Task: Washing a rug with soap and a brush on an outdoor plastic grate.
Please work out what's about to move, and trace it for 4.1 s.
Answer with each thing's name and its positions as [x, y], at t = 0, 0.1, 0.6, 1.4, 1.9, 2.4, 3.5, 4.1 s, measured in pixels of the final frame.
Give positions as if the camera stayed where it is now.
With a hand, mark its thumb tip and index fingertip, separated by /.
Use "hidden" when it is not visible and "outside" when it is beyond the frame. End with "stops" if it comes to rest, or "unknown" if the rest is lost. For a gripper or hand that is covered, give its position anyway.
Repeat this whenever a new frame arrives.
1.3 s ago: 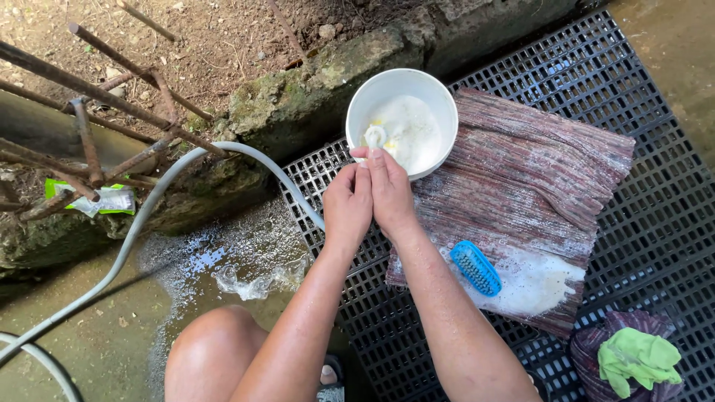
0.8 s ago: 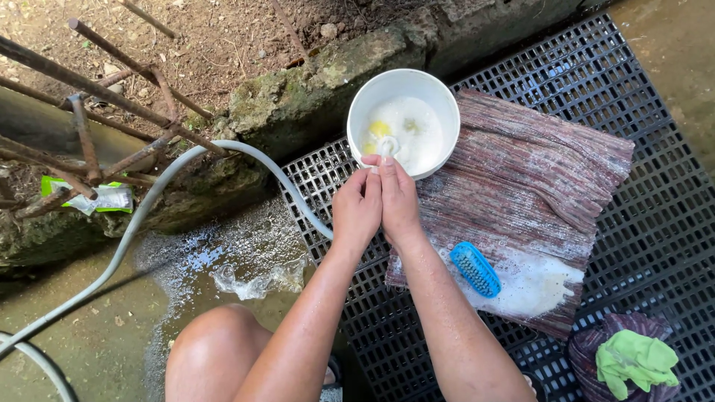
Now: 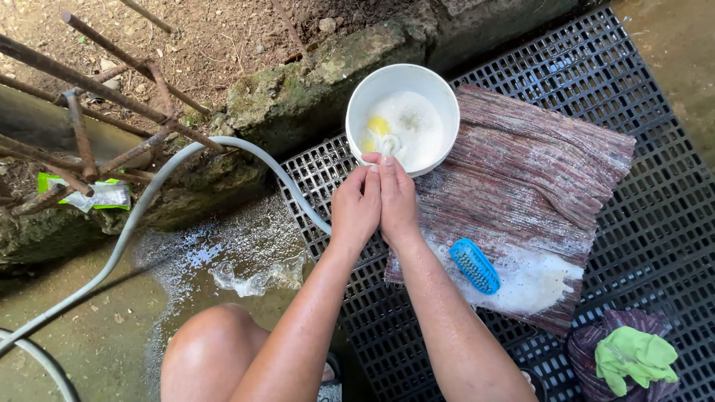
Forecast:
grey garden hose: [221, 140] [221, 141] [223, 130] [237, 136] stops
green and silver detergent sachet: [89, 193] [89, 193] [89, 193] [89, 193] [103, 207] [244, 174] [455, 110] [446, 119]
left hand: [375, 170]/[379, 172] [381, 178]/[384, 179] [393, 234]/[384, 235] [107, 227]/[101, 229] [115, 213]/[107, 217] [226, 194]/[225, 193] [446, 156]/[451, 154] [443, 162]/[452, 161]
right hand: [388, 160]/[364, 161] [392, 172]/[370, 169] [405, 229]/[393, 225] [112, 232]/[93, 219] [128, 222]/[100, 209] [251, 215]/[261, 184] [461, 134]/[473, 110] [462, 135]/[466, 110]

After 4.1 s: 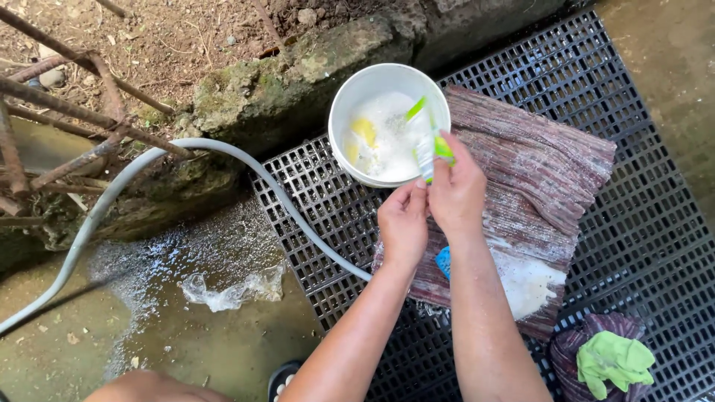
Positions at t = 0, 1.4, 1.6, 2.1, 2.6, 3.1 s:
green and silver detergent sachet: [426, 138] [432, 140] [424, 146] [196, 195] outside outside
left hand: [421, 182]/[431, 180] [413, 176]/[417, 170] [405, 185]/[397, 169] [191, 228]/[185, 222] [44, 252]/[36, 247] [121, 228]/[111, 229]
right hand: [443, 156]/[447, 130] [443, 159]/[448, 137] [424, 171]/[426, 149] [239, 210]/[241, 193] [54, 266]/[49, 241] [200, 260]/[197, 245]

